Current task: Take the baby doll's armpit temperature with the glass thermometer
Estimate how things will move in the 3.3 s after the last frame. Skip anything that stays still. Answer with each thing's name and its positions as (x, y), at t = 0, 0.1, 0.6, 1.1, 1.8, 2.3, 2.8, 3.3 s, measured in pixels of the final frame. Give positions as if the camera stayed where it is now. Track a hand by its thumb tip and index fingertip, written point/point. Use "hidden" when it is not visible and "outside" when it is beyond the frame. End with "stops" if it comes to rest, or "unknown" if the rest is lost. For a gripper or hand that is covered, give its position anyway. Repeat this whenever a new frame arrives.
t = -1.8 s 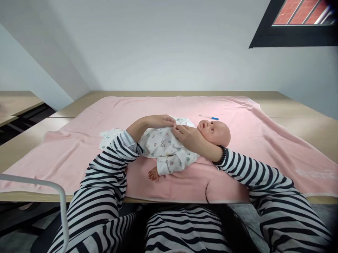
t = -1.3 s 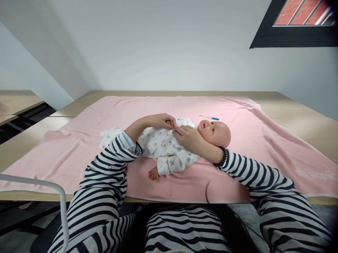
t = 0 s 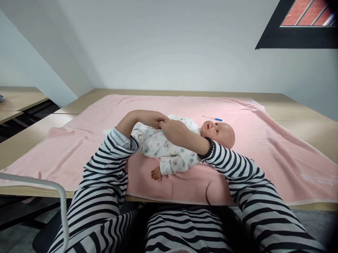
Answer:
right hand: (169, 129)/(163, 129) (170, 129)/(164, 129) (171, 129)/(165, 130) (171, 129)/(166, 131) (172, 128)/(167, 129) (171, 127)/(164, 129) (173, 129)/(168, 136) (169, 127)/(168, 134)

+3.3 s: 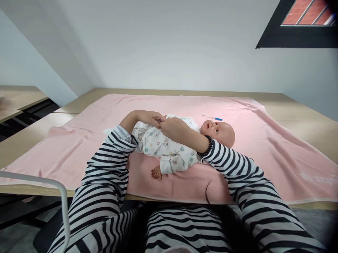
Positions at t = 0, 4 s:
left hand: (163, 131)/(163, 132) (142, 128)/(142, 121)
right hand: (169, 127)/(168, 134) (213, 118)/(219, 117)

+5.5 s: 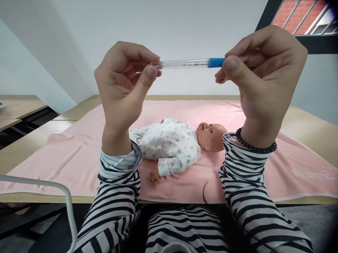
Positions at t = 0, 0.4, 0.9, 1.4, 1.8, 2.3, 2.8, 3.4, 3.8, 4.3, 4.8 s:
glass thermometer with blue cap: (190, 63) (190, 69) (221, 23) (280, 19) (322, 19) (199, 67) (211, 64) (303, 25) (207, 59) (219, 36) (198, 58)
left hand: (162, 70)/(161, 61) (154, 66)/(161, 68) (139, 55)/(147, 59) (117, 42)/(126, 51) (119, 46)/(128, 55) (109, 51)/(127, 54) (121, 44)/(128, 58) (120, 53)/(131, 57) (129, 54)/(135, 61) (142, 61)/(140, 53) (164, 74)/(161, 62)
right hand: (222, 61)/(221, 66) (223, 58)/(222, 71) (273, 28)/(274, 36) (273, 36)/(268, 45) (289, 32)/(273, 43) (235, 62)/(242, 63) (252, 54)/(258, 59) (266, 44)/(260, 50) (251, 50)/(256, 58) (253, 42)/(259, 51) (237, 48)/(240, 61)

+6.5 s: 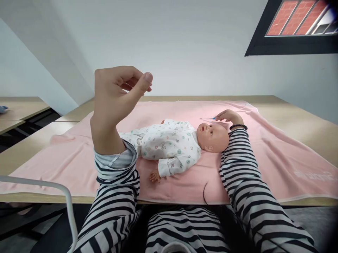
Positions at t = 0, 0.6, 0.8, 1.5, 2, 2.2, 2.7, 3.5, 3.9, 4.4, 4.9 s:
left hand: (154, 75)/(149, 89) (155, 78)/(150, 94) (154, 80)/(148, 94) (160, 96)/(153, 107) (179, 134)/(180, 128) (181, 136)/(183, 132) (182, 135)/(183, 136) (187, 134)/(184, 135) (184, 134)/(184, 136) (178, 134)/(179, 136) (177, 134)/(176, 136)
right hand: (214, 115)/(215, 114) (214, 118)/(215, 118) (214, 118)/(215, 119) (209, 121)/(211, 121) (208, 121)/(209, 120) (203, 116)/(200, 113) (188, 135)/(190, 136) (190, 136)/(193, 134) (191, 129)/(192, 133) (191, 133)/(194, 136) (192, 133)/(194, 134)

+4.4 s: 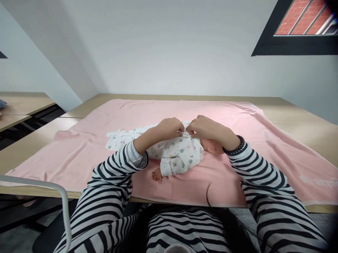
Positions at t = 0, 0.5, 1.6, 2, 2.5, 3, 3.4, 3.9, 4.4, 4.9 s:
left hand: (181, 134)/(182, 135) (180, 134)/(180, 136) (179, 135)/(180, 136) (176, 133)/(176, 135) (177, 133)/(175, 132) (177, 136)/(174, 136) (175, 133)/(174, 135) (174, 131)/(173, 136) (173, 133)/(173, 136) (175, 135)/(175, 136)
right hand: (194, 133)/(197, 137) (196, 133)/(198, 134) (196, 133)/(196, 140) (196, 133)/(194, 138) (186, 137)/(189, 137) (186, 137)/(190, 138) (186, 138)/(189, 138) (188, 137)/(191, 141) stops

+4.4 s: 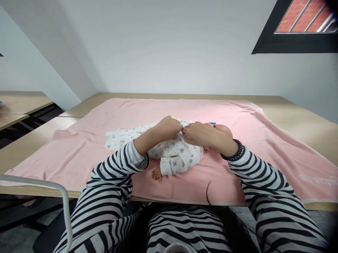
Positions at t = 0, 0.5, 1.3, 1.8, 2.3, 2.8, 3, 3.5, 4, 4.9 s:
left hand: (173, 132)/(173, 135) (175, 134)/(174, 135) (167, 132)/(166, 132) (163, 133)/(162, 132) (161, 132)/(162, 131) (162, 133)/(161, 133) (161, 132)/(161, 134) (158, 132)/(160, 130) (151, 135)/(152, 135) (161, 140)/(159, 136)
right hand: (187, 136)/(191, 141) (187, 136)/(190, 140) (186, 137)/(189, 139) (187, 137)/(190, 140) (188, 136)/(190, 140) (187, 137)/(190, 140) (187, 137)/(190, 140) (191, 136)/(193, 138) (194, 140)/(197, 141) (192, 136)/(187, 131)

